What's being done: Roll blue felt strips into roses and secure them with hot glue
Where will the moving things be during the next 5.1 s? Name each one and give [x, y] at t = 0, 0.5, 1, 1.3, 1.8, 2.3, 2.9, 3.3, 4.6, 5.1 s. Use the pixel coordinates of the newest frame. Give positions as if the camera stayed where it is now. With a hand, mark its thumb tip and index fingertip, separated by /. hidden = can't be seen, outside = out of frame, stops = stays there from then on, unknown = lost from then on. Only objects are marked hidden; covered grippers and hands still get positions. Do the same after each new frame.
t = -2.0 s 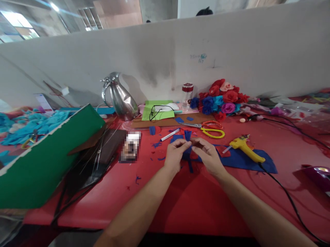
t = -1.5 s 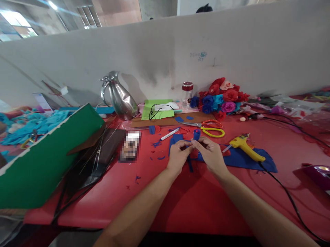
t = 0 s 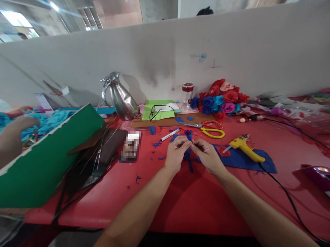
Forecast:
rolled blue felt rosebud: [188, 134] [189, 136] [191, 136] [191, 136] [191, 137] [192, 139] [192, 138] [197, 143] [198, 144] [196, 139]

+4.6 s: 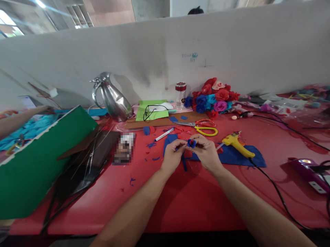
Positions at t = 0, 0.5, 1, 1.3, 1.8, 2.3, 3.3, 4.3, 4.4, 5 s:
rolled blue felt rosebud: [191, 143] [189, 138] [189, 141] [189, 140] [187, 135] [181, 139] [182, 139] [178, 137] stops
left hand: [187, 145]/[189, 146] [187, 144]/[187, 147] [187, 146]/[189, 145] [186, 145]/[188, 144] [184, 143]/[185, 137] [186, 144]/[185, 144] [185, 142]/[186, 146] [183, 141]/[185, 144] [183, 140]/[186, 143] [184, 141]/[185, 146]
right hand: [185, 145]/[189, 148] [185, 145]/[185, 144] [185, 145]/[189, 147] [186, 144]/[190, 145] [186, 140]/[187, 141] [186, 144]/[182, 145] [184, 146]/[182, 151] [183, 146]/[180, 150] stops

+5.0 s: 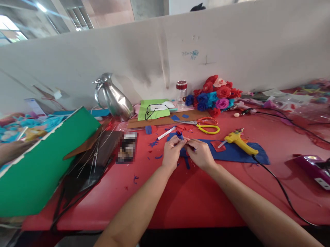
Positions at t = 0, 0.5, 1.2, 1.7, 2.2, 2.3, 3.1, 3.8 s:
rolled blue felt rosebud: [179, 134] [179, 133] [180, 133] [198, 144] [163, 127] [161, 129] [164, 127] [178, 131]
left hand: [186, 140]/[187, 144] [186, 139]/[187, 144] [185, 138]/[186, 144] [194, 148]/[196, 154] [168, 132]/[172, 138] [166, 131]/[170, 138] [166, 132]/[171, 138] [188, 139]/[184, 138]

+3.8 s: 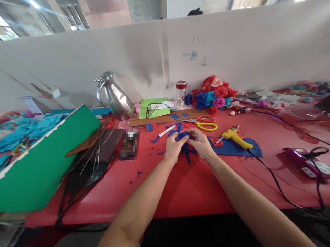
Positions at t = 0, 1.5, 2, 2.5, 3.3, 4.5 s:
rolled blue felt rosebud: [179, 128] [200, 155] [198, 153] hidden hidden hidden
blue felt petal piece: [184, 137] [206, 164] stops
yellow hot glue gun: [234, 136] [234, 136] [232, 135] [238, 144] [258, 177] [246, 180]
left hand: [189, 135]/[185, 134] [209, 162]/[203, 160] [205, 160]/[204, 159] [202, 159]/[203, 159] [204, 160]/[203, 159] [202, 161]/[201, 157]
right hand: [184, 139]/[186, 134] [250, 150]/[247, 146] [232, 143]/[232, 137] unknown

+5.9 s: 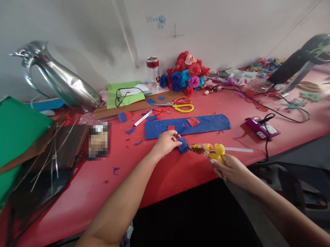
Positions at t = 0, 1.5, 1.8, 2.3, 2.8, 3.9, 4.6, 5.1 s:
rolled blue felt rosebud: hidden [167, 117] [167, 118] [157, 114] [149, 106] [153, 111] stops
blue felt petal piece: [183, 145] [174, 131] [171, 130] [170, 127] [172, 117] [165, 124] stops
yellow hot glue gun: [214, 151] hidden [211, 111] stops
left hand: [182, 144]/[180, 140] [169, 128]/[171, 127] [166, 128]/[166, 126] [164, 124]/[162, 123] [157, 109]/[157, 112] [165, 119]/[159, 121] stops

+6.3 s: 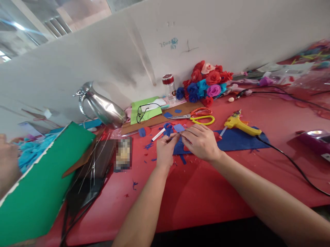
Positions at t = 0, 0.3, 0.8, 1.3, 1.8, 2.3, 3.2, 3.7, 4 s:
rolled blue felt rosebud: [168, 128] [167, 128] [168, 128] [172, 129] [172, 129] [164, 129] [169, 125] [177, 127] [177, 127]
blue felt petal piece: [179, 128] [179, 127] [179, 138] [180, 141] [180, 142] [179, 135] [181, 133] [185, 127] [186, 126]
left hand: [182, 134]/[181, 137] [180, 135]/[179, 137] [179, 136]/[179, 137] [181, 137]/[181, 137] [180, 137]/[180, 140] [173, 132]/[173, 132] [177, 131]/[175, 133] [178, 132]/[178, 138] [179, 133]/[178, 138]
right hand: [183, 135]/[180, 136] [183, 135]/[178, 136] [183, 136]/[178, 136] [184, 135]/[181, 137] [184, 137]/[180, 138] [184, 131]/[185, 134] [184, 132]/[187, 133] [188, 124]/[191, 126] [188, 124]/[192, 127]

